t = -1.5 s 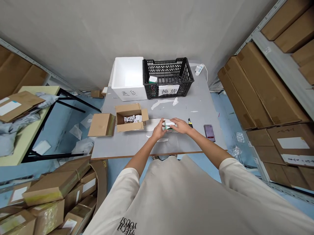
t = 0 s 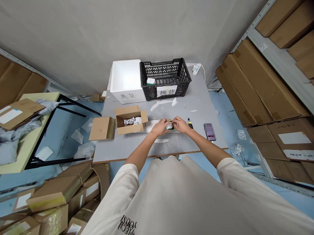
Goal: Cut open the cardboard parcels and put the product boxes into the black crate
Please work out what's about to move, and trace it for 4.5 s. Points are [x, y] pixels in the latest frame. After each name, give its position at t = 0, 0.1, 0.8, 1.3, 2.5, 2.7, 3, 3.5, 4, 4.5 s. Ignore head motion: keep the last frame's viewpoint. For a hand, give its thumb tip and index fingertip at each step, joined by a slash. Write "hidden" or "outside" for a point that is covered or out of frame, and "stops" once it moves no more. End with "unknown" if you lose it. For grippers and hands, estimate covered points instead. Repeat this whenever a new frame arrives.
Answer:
pale blue bottle with silver lid: hidden hidden [168, 124] [168, 124] [169, 120] [171, 118] [172, 116] [168, 113] stops
left hand: [168, 131]/[170, 125] [168, 131]/[170, 124] [168, 130]/[169, 124] [168, 130]/[166, 121] [168, 130]/[168, 120] [168, 130]/[167, 122] [168, 131]/[166, 119] [171, 119]/[167, 113] [169, 116]/[166, 110] [172, 118]/[167, 109]
right hand: [176, 124]/[171, 124] [175, 124]/[171, 124] [170, 125]/[172, 124] [167, 127]/[171, 124] [170, 122]/[173, 114] [172, 115]/[174, 108] [175, 111]/[176, 106] [172, 108]/[172, 102] [171, 115]/[171, 108] [170, 114]/[171, 110]

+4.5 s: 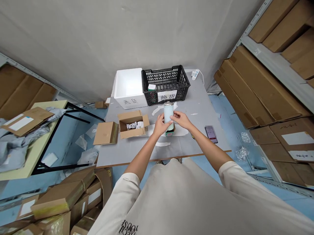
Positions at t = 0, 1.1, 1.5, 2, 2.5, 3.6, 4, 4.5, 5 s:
pale blue bottle with silver lid: [168, 114] [169, 114] [170, 113] [169, 112] [168, 114] [167, 120] [170, 116] [173, 117] [173, 118]
left hand: [172, 121]/[167, 113] [171, 119]/[166, 111] [170, 118]/[166, 111] [168, 116]/[165, 110] [164, 112]/[167, 117] [169, 123]/[164, 114] [174, 123]/[168, 115] [171, 125]/[169, 115] [165, 129]/[165, 125]
right hand: [170, 117]/[171, 113] [171, 116]/[172, 114] [173, 115]/[174, 112] [173, 116]/[174, 111] [172, 115]/[171, 111] [173, 122]/[169, 115] [172, 116]/[173, 104] [174, 116]/[175, 107] [174, 118]/[175, 109]

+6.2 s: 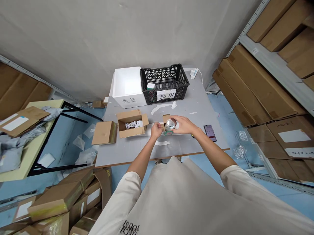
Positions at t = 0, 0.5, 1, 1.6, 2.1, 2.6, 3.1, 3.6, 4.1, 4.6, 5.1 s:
green and white product box: [167, 127] [167, 126] [167, 126] [168, 125] [168, 126] [168, 127] [169, 127] [169, 127] [166, 129] [165, 99] [163, 77]
left hand: [162, 130]/[161, 126] [162, 130]/[161, 127] [163, 128]/[162, 125] [166, 127]/[164, 123] [162, 126]/[164, 124] [167, 130]/[167, 126] [167, 131]/[168, 127] [166, 130]/[168, 127] [159, 131]/[162, 129] [155, 129]/[158, 127] [155, 120]/[158, 118]
right hand: [173, 129]/[169, 120] [168, 127]/[169, 122] [168, 128]/[170, 124] [173, 126]/[173, 122] [176, 125]/[172, 122] [172, 129]/[171, 126] [172, 130]/[171, 127] [172, 131]/[171, 127] [170, 132]/[169, 129] [168, 103]/[170, 96] [165, 78]/[166, 72]

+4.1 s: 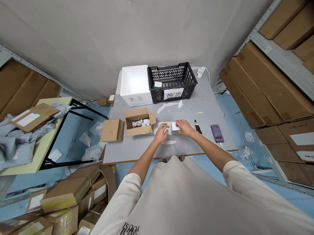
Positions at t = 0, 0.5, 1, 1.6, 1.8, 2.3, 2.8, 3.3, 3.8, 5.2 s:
green and white product box: [175, 128] [176, 98] [173, 75] [166, 82] [164, 85] stops
open cardboard box with crumpled paper: [139, 122] [139, 122] [139, 122] [139, 122] [139, 122] [139, 122] [139, 122] [139, 122] [140, 123] [146, 125]
left hand: [167, 130]/[170, 128] [163, 128]/[167, 126] [163, 119]/[167, 117] [165, 114]/[168, 112] [164, 113]/[167, 112] [164, 113]/[167, 111] [162, 114]/[165, 112] [153, 120]/[155, 117] [134, 131]/[133, 125] [137, 139]/[137, 135]
right hand: [178, 132]/[177, 128] [179, 102]/[180, 95] [175, 77]/[176, 71] [167, 84]/[168, 81] [165, 87]/[165, 84] [165, 87]/[163, 85] [165, 89]/[163, 87] [158, 108]/[155, 107] [149, 127]/[148, 121] [156, 130]/[154, 129]

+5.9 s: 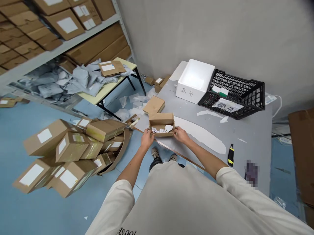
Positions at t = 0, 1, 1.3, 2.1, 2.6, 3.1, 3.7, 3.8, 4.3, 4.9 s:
open cardboard box with crumpled paper: [162, 125] [131, 117] [134, 126] [134, 126] hidden hidden hidden hidden hidden hidden
taped cardboard parcel: [154, 106] [154, 106] [154, 106] [154, 107] [154, 111] [173, 118] [199, 133] [199, 135] [199, 135] [202, 131]
left hand: [153, 135]/[153, 133] [112, 123]/[112, 120] [112, 119]/[112, 115] [147, 115]/[148, 111] [150, 117]/[148, 111] [164, 120]/[165, 113] [190, 134]/[192, 128] [191, 136]/[193, 129] [193, 130]/[191, 123] [196, 123]/[193, 120]
right hand: [174, 134]/[172, 133] [130, 114]/[128, 112] [129, 109]/[127, 108] [158, 109]/[159, 103] [162, 109]/[165, 108] [179, 124]/[181, 123] [207, 143]/[208, 142] [208, 145]/[210, 144] [213, 136]/[216, 133] [217, 132]/[218, 134]

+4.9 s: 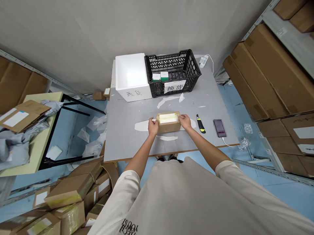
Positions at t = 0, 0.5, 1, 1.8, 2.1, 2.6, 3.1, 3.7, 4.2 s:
taped cardboard parcel: [168, 122] [169, 125] [169, 125] [169, 125] [169, 125] [169, 119] [170, 122] [160, 122] [162, 119]
left hand: [157, 120]/[154, 118] [159, 125]/[157, 124] [159, 124]/[153, 119] [160, 129]/[155, 125] [161, 129]/[156, 121] [160, 121]/[156, 118] [161, 124]/[157, 122] [170, 123]/[170, 118] [158, 124]/[158, 119]
right hand: [179, 116]/[180, 116] [179, 123]/[180, 122] [179, 122]/[180, 116] [177, 126]/[181, 124] [177, 126]/[179, 117] [181, 117]/[184, 115] [180, 122]/[182, 122] [174, 120]/[172, 119] [168, 122]/[170, 118]

